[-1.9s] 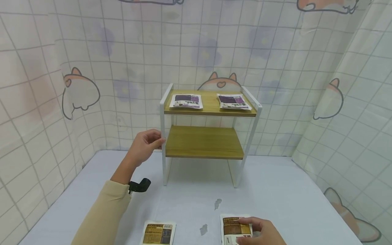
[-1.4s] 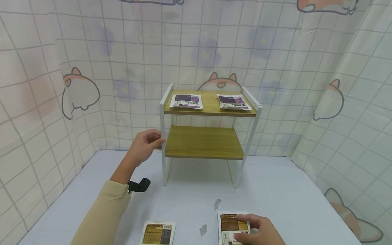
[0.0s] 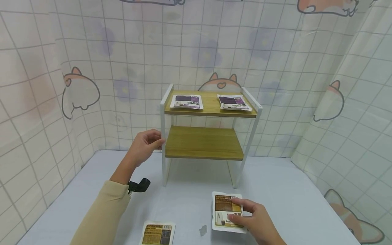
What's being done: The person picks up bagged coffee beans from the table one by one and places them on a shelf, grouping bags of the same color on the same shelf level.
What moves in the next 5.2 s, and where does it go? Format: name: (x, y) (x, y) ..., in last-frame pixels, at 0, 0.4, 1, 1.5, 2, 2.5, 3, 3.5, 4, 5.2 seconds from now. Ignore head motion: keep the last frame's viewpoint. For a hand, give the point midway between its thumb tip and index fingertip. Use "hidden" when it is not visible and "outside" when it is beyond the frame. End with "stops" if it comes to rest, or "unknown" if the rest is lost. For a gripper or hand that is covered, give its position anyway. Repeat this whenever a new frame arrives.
brown and white coffee bag: (228, 212) (227, 208) (226, 202) (226, 197) (227, 191) (228, 186) (230, 181) (230, 175) (229, 169) (228, 162)
right hand: (227, 204) (227, 200) (225, 194) (226, 190) (227, 185) (228, 181) (230, 175) (231, 169) (230, 164) (229, 159)

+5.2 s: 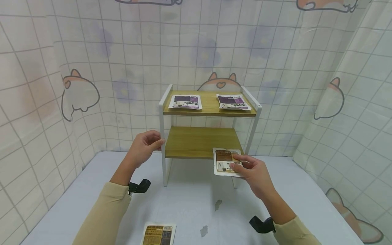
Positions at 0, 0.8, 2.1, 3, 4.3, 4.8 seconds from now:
brown and white coffee bag: (228, 162) (228, 159) (228, 158) (228, 155) (226, 151) (225, 149)

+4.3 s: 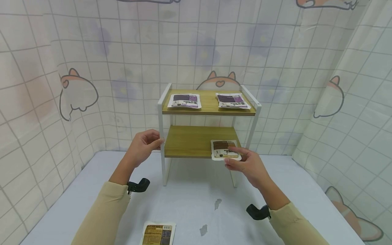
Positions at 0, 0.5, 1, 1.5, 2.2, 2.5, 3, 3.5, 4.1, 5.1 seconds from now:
right hand: (225, 153) (225, 151) (224, 151) (223, 151) (223, 149) (223, 149) (222, 150) (213, 162) (200, 184) (175, 220)

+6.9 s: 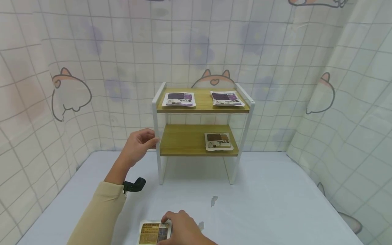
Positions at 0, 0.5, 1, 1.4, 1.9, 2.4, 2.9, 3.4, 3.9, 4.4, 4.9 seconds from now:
yellow-brown and white coffee bag: (154, 235) (154, 235) (153, 235) (153, 236) (153, 235) (157, 234) (159, 233) (160, 233) (160, 232) (161, 232) (164, 230)

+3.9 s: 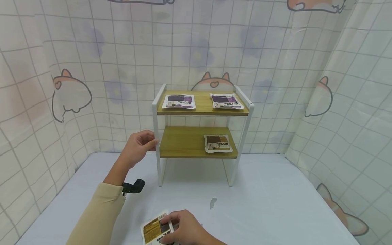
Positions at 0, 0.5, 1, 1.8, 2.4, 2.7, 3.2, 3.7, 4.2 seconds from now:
yellow-brown and white coffee bag: (159, 234) (160, 234) (163, 232) (167, 222) (168, 216) (168, 214) (169, 206) (169, 200) (173, 191)
right hand: (163, 228) (163, 229) (166, 227) (171, 217) (172, 210) (173, 207) (173, 200) (173, 195) (176, 186)

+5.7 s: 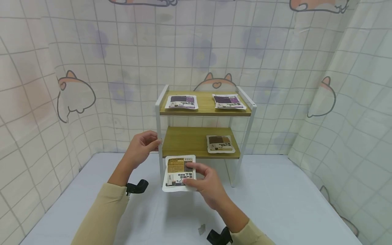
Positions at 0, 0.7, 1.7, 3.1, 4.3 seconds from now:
yellow-brown and white coffee bag: (180, 173) (179, 168) (178, 166) (177, 163) (179, 156)
right hand: (184, 171) (184, 166) (182, 165) (180, 164) (181, 160)

